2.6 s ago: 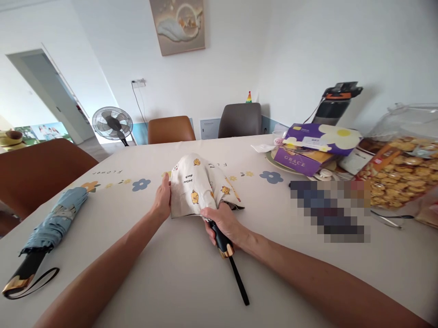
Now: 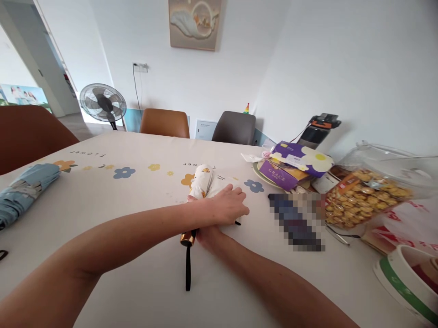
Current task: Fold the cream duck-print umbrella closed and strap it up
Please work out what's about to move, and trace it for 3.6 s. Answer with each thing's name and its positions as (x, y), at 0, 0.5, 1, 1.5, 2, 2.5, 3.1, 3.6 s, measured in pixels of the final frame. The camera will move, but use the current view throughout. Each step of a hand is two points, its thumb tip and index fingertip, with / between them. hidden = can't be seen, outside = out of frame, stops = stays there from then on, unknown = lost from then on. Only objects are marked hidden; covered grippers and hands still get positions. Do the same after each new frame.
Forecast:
cream duck-print umbrella: (200, 193) (205, 195) (196, 193) (196, 186) (189, 190) (187, 191) (191, 191) (187, 190)
left hand: (232, 218)/(236, 218) (223, 166)/(224, 168) (165, 181)/(169, 185) (165, 186)/(171, 182) (163, 174)/(169, 182) (163, 171)/(160, 178) (193, 172)/(185, 169) (182, 162)/(194, 166)

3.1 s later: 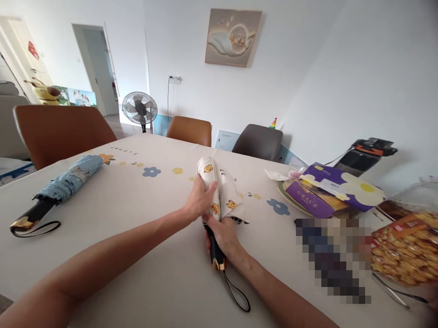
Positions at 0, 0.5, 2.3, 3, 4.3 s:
left hand: (218, 182)/(209, 178) (209, 171)/(218, 176) (249, 213)/(249, 214) (220, 173)/(227, 169) (173, 202)/(176, 185)

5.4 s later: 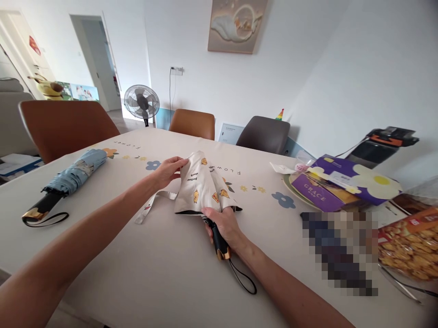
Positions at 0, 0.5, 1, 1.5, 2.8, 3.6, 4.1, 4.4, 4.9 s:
cream duck-print umbrella: (206, 195) (203, 197) (210, 195) (209, 195) (222, 184) (219, 187) (217, 188) (217, 188) (220, 185)
left hand: (190, 161)/(186, 165) (180, 161)/(175, 166) (211, 183)/(202, 172) (214, 180)/(216, 183) unknown
right hand: (203, 208)/(209, 219) (204, 205)/(208, 220) (204, 204)/(206, 214) (202, 210)/(206, 214) (209, 196)/(211, 197) (214, 203)/(211, 207) (206, 211)/(211, 214) (210, 206)/(211, 212) (210, 196)/(214, 208)

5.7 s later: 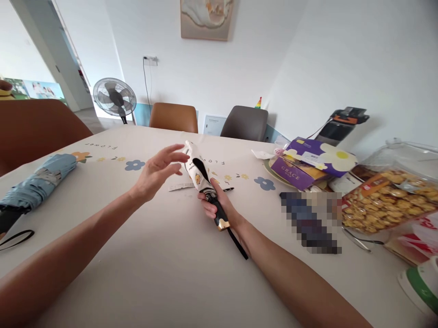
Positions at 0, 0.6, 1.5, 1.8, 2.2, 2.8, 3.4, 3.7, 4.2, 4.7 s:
cream duck-print umbrella: (202, 179) (199, 178) (195, 178) (196, 184) (197, 184) (193, 184) (198, 187) (195, 187) (195, 189) (204, 187)
left hand: (179, 165)/(182, 150) (181, 157)/(179, 159) (175, 146)/(174, 157) (186, 155)/(181, 162) (181, 159)/(181, 170) unknown
right hand: (210, 177)/(204, 197) (211, 178)/(201, 192) (202, 185)/(199, 204) (195, 192)/(199, 208) (194, 192)/(196, 209) (188, 194)/(192, 204) (189, 198)/(193, 200) (187, 200)/(191, 203) (188, 194)/(186, 196) (197, 187)/(199, 196)

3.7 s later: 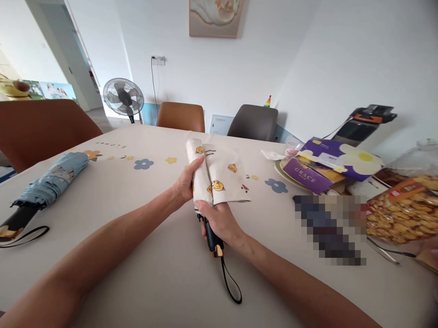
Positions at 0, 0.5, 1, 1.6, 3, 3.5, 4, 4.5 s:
cream duck-print umbrella: (205, 188) (205, 190) (214, 188) (212, 186) (216, 188) (208, 190) (198, 191) (196, 193)
left hand: (205, 156)/(215, 162) (204, 159)/(209, 168) (200, 158)/(200, 162) (241, 198)/(247, 203) (185, 180)/(188, 183) (178, 162)/(182, 161) (182, 155)/(177, 160) (174, 154)/(172, 165)
right hand: (197, 201)/(201, 205) (199, 195)/(196, 197) (207, 188)/(208, 197) (211, 190)/(207, 199) (220, 181)/(209, 197) (203, 196)/(205, 209) (194, 202)/(196, 213) (197, 200)/(201, 214)

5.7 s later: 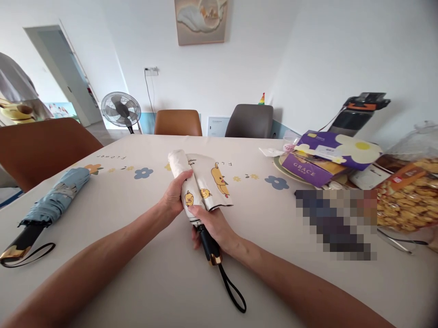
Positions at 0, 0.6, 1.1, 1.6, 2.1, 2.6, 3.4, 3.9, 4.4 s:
cream duck-print umbrella: (196, 197) (202, 199) (214, 193) (209, 198) (209, 197) (212, 195) (212, 194) (209, 195) (205, 199)
left hand: (193, 171)/(200, 174) (194, 169)/(202, 177) (193, 176)/(192, 174) (231, 179)/(238, 174) (226, 191)/(233, 192) (222, 159)/(227, 161) (190, 187)/(194, 187) (176, 181)/(182, 184) (203, 175)/(204, 178)
right hand: (190, 206)/(190, 206) (196, 202)/(198, 206) (210, 191)/(209, 201) (205, 195)/(204, 206) (205, 194)/(207, 204) (206, 194)/(205, 204) (217, 184)/(208, 199) (206, 196)/(209, 205) (199, 208)/(199, 206)

